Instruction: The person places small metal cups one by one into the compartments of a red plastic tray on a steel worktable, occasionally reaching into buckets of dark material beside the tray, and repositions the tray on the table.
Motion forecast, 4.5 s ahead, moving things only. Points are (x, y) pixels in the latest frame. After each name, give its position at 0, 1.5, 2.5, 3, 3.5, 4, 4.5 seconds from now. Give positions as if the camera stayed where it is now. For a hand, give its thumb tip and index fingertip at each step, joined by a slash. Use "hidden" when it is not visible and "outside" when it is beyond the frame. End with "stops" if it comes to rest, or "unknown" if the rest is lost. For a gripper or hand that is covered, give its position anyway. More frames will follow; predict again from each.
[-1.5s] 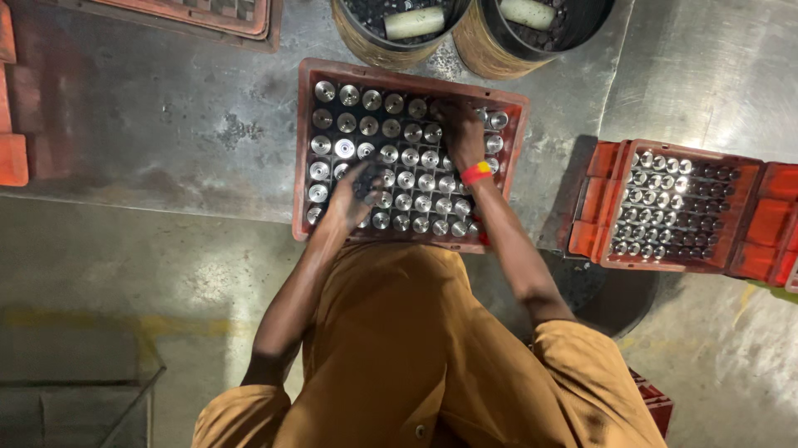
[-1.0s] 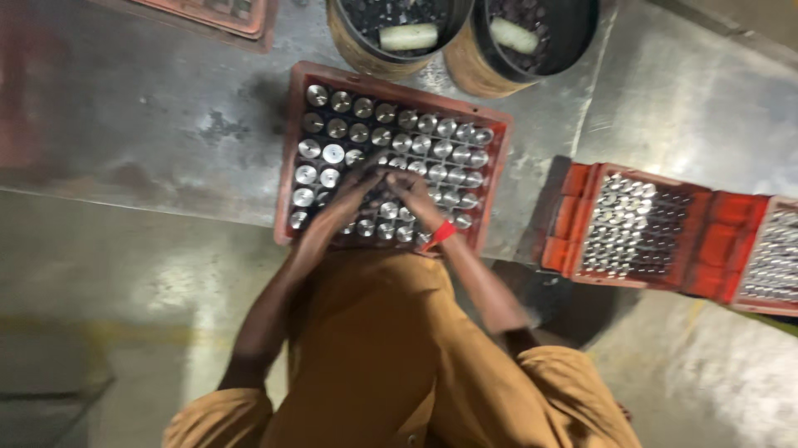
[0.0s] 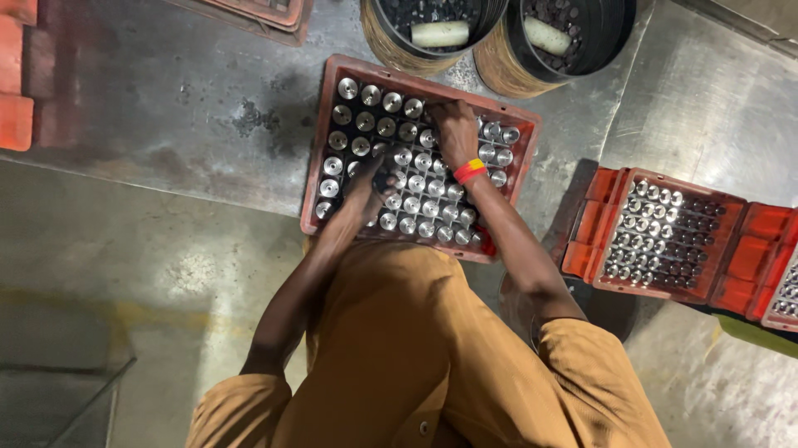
handful of small dark pieces: (383, 178) (355, 169) (342, 174) (341, 171) (339, 171) (337, 175) (384, 189)
left hand: (381, 157)/(396, 153) (353, 150)/(363, 150) (338, 154)/(344, 156) (333, 151)/(347, 140) (329, 159)/(341, 150) (324, 156)/(343, 146) (386, 180)/(395, 172)
right hand: (438, 121)/(433, 106) (397, 121)/(398, 110) (384, 108)/(381, 100) (369, 126)/(370, 105) (361, 122)/(361, 107) (347, 94)/(342, 79) (435, 173)/(434, 164)

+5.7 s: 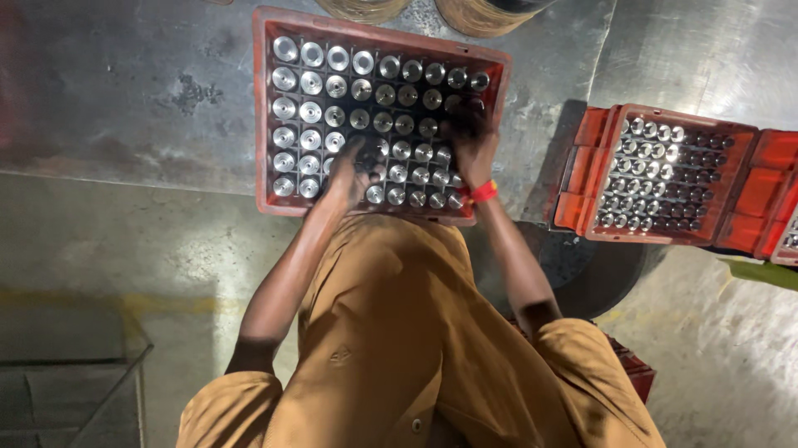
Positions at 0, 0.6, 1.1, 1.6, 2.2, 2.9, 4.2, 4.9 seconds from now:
handful of small dark pieces: (368, 156) (369, 155) (360, 160) (365, 164) (329, 164) (320, 156) (281, 142) hidden
left hand: (364, 139)/(377, 143) (387, 145)/(389, 141) (367, 141)/(371, 136) (374, 145)/(377, 145) (338, 142)/(349, 134) (319, 138)/(325, 138) (292, 134)/(281, 131) (285, 106)/(268, 102)
right hand: (452, 126)/(455, 116) (438, 129)/(444, 108) (435, 107)/(428, 97) (396, 150)/(398, 135) (395, 118)/(403, 98) (385, 106)/(380, 89) (342, 101)/(339, 88) (473, 101)/(488, 91)

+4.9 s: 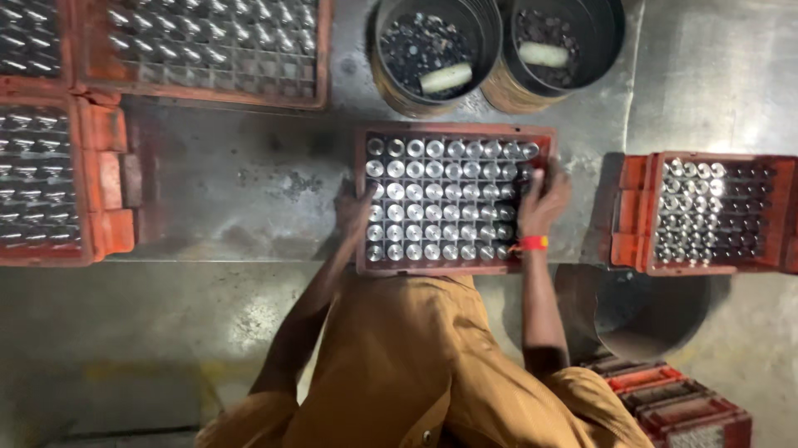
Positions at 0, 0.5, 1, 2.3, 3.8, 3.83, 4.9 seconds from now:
red plastic tray of metal cups: (451, 199) (459, 198) (471, 192) (475, 197) stops
left hand: (375, 188)/(358, 186) (379, 186)/(376, 183) (393, 178)/(375, 182) (438, 58)/(438, 23) (431, 76)/(442, 35) (429, 77)/(442, 35) (451, 14)/(427, 20)
right hand: (535, 171)/(545, 161) (552, 168)/(555, 169) (560, 165)/(563, 166) (564, 164)/(573, 158) (556, 166)/(562, 166) stops

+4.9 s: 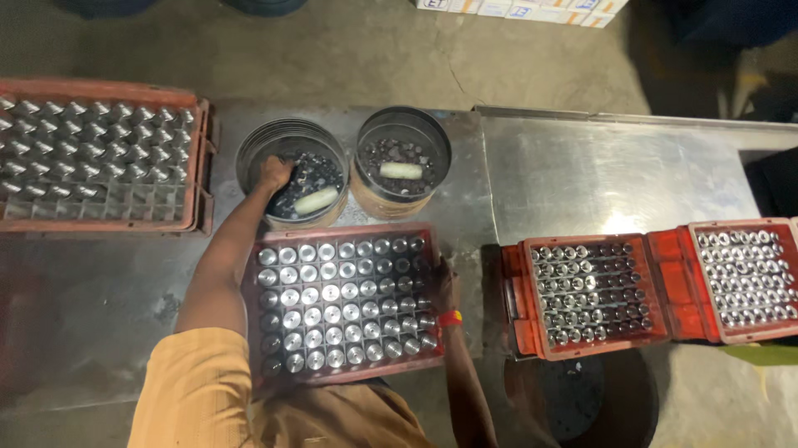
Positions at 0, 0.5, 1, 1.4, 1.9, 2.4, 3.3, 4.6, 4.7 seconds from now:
handful of small dark pieces: (286, 168) (267, 212) (302, 338) (282, 345) (259, 350) (261, 338) (306, 339) (323, 335) (323, 336)
left hand: (302, 146)/(286, 152) (263, 184)/(270, 193) (305, 331)/(316, 329) (284, 329)/(290, 339) (250, 331)/(254, 331) (250, 322)/(262, 322) (298, 322)/(312, 329) (319, 317)/(333, 316) (321, 317)/(332, 318)
right hand: (421, 259)/(430, 256) (422, 260)/(435, 257) (327, 331)/(320, 312) (296, 324)/(290, 313) (289, 280)/(279, 274) (281, 291)/(268, 282) (371, 309)/(372, 299) (406, 289)/(403, 281) (404, 287)/(400, 280)

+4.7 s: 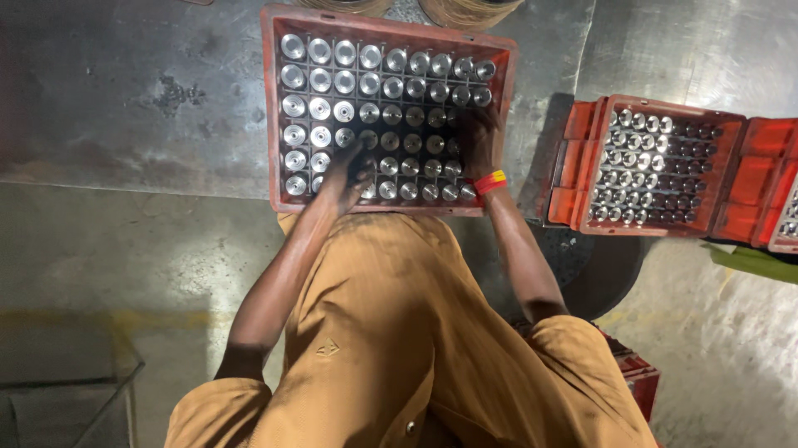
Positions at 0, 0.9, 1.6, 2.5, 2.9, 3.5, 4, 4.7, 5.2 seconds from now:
handful of small dark pieces: (358, 163) (355, 166) (349, 160) (343, 159) (345, 158) (328, 167) (331, 167) (329, 156) (302, 166)
left hand: (359, 140)/(371, 144) (350, 139)/(359, 147) (345, 137)/(359, 144) (335, 142)/(349, 145) (353, 143)/(359, 142) (321, 139)/(330, 146) (323, 139)/(337, 147) (325, 146)/(320, 130) (293, 146)/(304, 140)
right hand: (459, 124)/(456, 114) (439, 125)/(436, 118) (424, 130)/(422, 120) (400, 124)/(393, 111) (386, 137)/(387, 121) (373, 124)/(361, 106) (357, 145)/(356, 129) (338, 146)/(332, 135) (323, 115)/(311, 104)

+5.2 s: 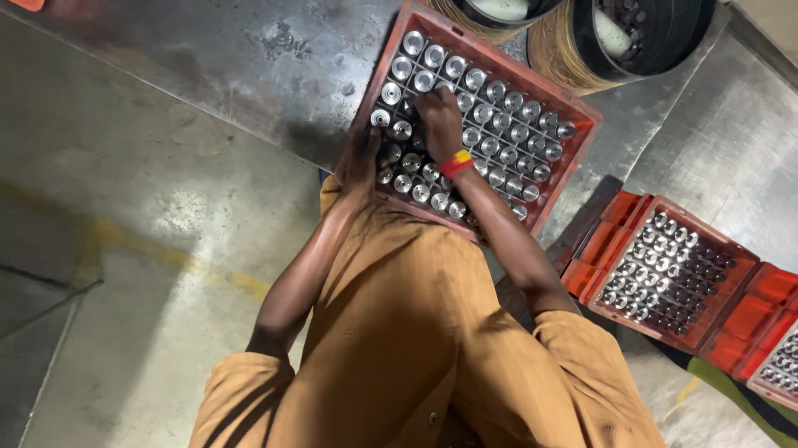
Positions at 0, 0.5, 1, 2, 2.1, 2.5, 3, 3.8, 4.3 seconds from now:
left hand: (376, 128)/(385, 128) (367, 128)/(377, 125) (361, 129)/(371, 129) (383, 150)/(374, 124) (383, 142)/(371, 124) (369, 143)/(368, 137) (447, 44)/(446, 29) (516, 5)/outside outside
right hand: (417, 111)/(411, 98) (408, 115)/(401, 99) (390, 121)/(393, 96) (393, 147)/(389, 143) (403, 146)/(400, 136) (403, 137)/(397, 124) (533, 142)/(541, 123) (558, 145)/(580, 131) (554, 148)/(570, 138)

